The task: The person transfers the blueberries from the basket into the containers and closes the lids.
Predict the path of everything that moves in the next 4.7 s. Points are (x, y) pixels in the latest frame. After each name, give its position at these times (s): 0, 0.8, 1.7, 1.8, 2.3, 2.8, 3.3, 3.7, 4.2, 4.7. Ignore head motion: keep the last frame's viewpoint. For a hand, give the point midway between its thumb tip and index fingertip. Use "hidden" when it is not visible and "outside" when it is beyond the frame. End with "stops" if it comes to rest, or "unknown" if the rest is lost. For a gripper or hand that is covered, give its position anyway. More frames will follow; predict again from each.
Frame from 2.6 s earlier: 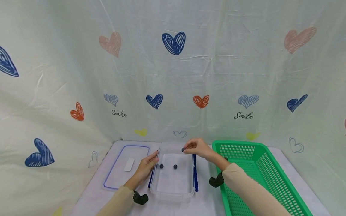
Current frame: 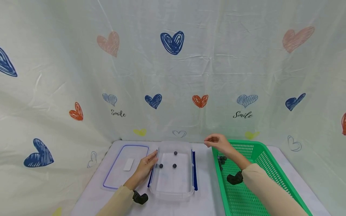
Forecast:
right hand: (204, 143) (219, 150) (222, 165) (222, 165) (221, 168) (221, 170) (220, 170) (220, 170) (221, 170) (222, 166)

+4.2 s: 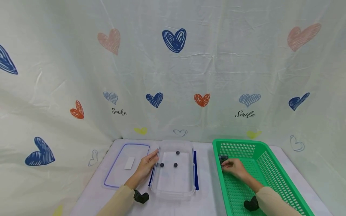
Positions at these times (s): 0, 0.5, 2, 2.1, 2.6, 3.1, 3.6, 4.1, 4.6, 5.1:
dark blueberry: (222, 166) (223, 163) (233, 150) (233, 149) (232, 144) (225, 139) (210, 138) (203, 137) (195, 139) (189, 141)
right hand: (222, 169) (223, 166) (233, 151) (234, 150) (233, 145) (226, 141) (211, 138) (203, 138) (195, 140) (189, 142)

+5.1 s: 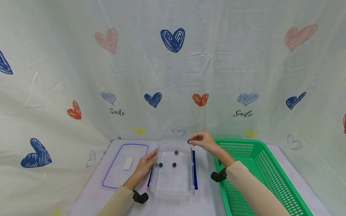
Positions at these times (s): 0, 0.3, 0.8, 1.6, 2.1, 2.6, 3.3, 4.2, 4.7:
dark blueberry: (189, 142) (185, 144) (183, 148) (190, 166) stops
right hand: (188, 142) (185, 145) (182, 149) (181, 152) (185, 147) (194, 141) (206, 137) (220, 144) (223, 149)

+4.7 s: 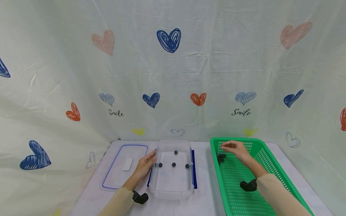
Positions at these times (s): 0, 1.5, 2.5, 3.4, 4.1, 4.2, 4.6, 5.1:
dark blueberry: (222, 160) (222, 160) (222, 160) (222, 159) (226, 156) (227, 155) (228, 153) (228, 149)
right hand: (222, 148) (223, 160) (222, 161) (222, 161) (227, 157) (227, 157) (228, 154) (229, 149)

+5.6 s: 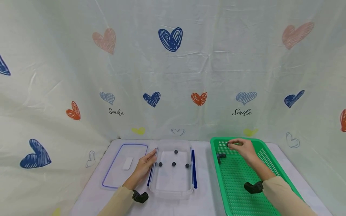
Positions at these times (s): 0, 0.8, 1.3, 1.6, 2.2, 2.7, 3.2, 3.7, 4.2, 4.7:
dark blueberry: (228, 145) (219, 141) (213, 140) (210, 140) (202, 140) (195, 143) (189, 146) (186, 150) (184, 152) (182, 153)
right hand: (228, 144) (219, 141) (213, 139) (209, 139) (201, 140) (194, 143) (188, 146) (185, 150) (182, 152) (181, 154)

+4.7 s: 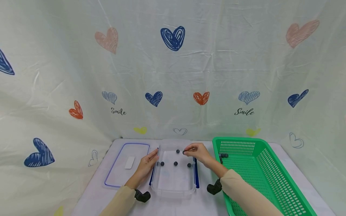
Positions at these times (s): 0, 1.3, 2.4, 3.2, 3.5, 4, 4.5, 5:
dark blueberry: (184, 153) (179, 169) stops
right hand: (183, 153) (195, 143) (217, 143) (224, 147) (225, 149) (227, 152) (227, 155) (227, 156)

